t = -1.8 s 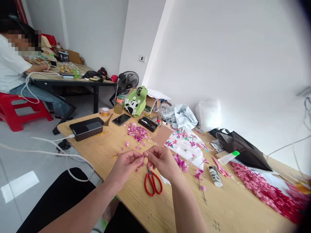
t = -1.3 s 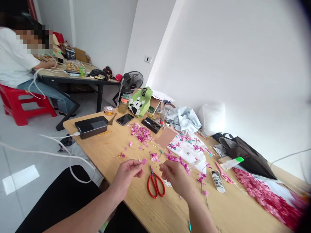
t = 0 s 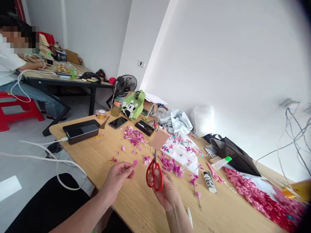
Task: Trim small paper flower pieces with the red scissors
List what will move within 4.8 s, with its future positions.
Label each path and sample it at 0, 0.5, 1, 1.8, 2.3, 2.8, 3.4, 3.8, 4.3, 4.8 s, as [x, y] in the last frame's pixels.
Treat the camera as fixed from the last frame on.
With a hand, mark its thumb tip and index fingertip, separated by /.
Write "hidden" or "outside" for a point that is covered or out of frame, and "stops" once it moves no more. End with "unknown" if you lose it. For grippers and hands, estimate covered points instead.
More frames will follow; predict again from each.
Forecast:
red-handled scissors: [155, 173] [151, 175] [152, 181] [165, 220] outside outside outside outside outside outside
small pink paper flower piece on a thin stem: [135, 164] [133, 161] [135, 161] [148, 184] [167, 220] outside [167, 231] outside outside outside
left hand: [136, 167]/[135, 171] [134, 165]/[132, 168] [136, 165]/[135, 167] [148, 193]/[149, 190] outside/[168, 218] outside outside/[167, 226] outside outside outside
right hand: [157, 170]/[153, 170] [153, 168]/[148, 173] [159, 172]/[144, 182] [165, 224]/[166, 216] outside outside outside outside outside outside

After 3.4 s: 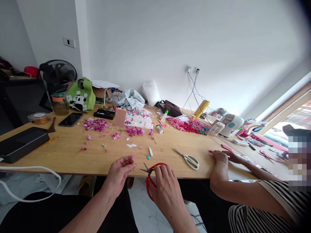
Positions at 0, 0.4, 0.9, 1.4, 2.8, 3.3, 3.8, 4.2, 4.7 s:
red-handled scissors: [151, 176] [166, 173] [163, 177] [159, 185] [131, 132] [132, 135] [128, 140] stops
small pink paper flower piece on a thin stem: [133, 157] [146, 170] [150, 174] [146, 169] [124, 133] [123, 130] [119, 131] stops
left hand: [137, 165]/[134, 156] [150, 183]/[148, 170] [152, 187]/[153, 176] [147, 177]/[148, 171] [124, 133]/[124, 134] [124, 128]/[124, 131] [121, 129]/[121, 132] stops
right hand: [154, 180]/[152, 175] [167, 173]/[168, 169] [160, 174]/[162, 172] [153, 183]/[158, 181] [125, 130]/[130, 130] [127, 130]/[130, 134] [122, 138]/[127, 141] stops

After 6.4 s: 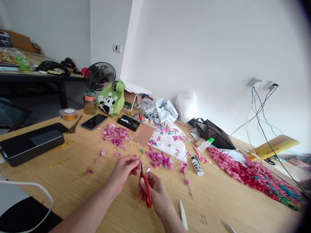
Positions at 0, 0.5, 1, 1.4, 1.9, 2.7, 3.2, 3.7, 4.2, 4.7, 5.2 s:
red-handled scissors: [146, 188] [146, 187] [147, 188] [147, 188] [147, 188] [148, 187] [148, 187] [148, 188] [149, 188] [152, 191] [153, 190]
right hand: [142, 178]/[142, 183] [143, 177]/[142, 183] [142, 177]/[143, 183] [140, 179]/[144, 184] [139, 179]/[145, 185] [140, 178]/[146, 184] [140, 179]/[146, 185] [141, 178]/[146, 184] [141, 178]/[147, 185] [143, 182]/[147, 187] [143, 183]/[149, 187]

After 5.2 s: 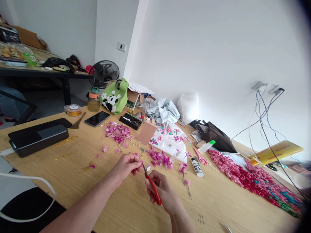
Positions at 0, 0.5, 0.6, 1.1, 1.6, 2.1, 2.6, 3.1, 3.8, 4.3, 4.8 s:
red-handled scissors: [153, 187] [154, 188] [155, 188] [154, 188] [154, 187] [154, 187] [153, 185] [152, 185] [152, 185] [151, 186] [157, 181]
right hand: [144, 180]/[149, 184] [144, 183]/[152, 185] [144, 184]/[152, 186] [144, 183]/[153, 186] [145, 182]/[153, 184] [144, 180]/[153, 184] [145, 181]/[153, 184] [143, 180]/[151, 184] [143, 179]/[150, 182] [142, 181]/[150, 183] [151, 171]/[154, 177]

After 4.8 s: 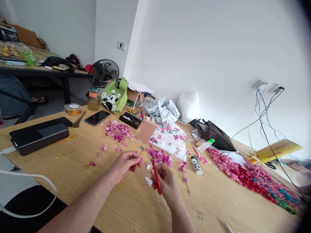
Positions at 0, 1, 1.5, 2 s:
red-handled scissors: [157, 178] [164, 173] [169, 172] [164, 173]
right hand: [151, 169]/[154, 175] [160, 163]/[161, 170] [167, 162]/[168, 168] [161, 162]/[161, 170]

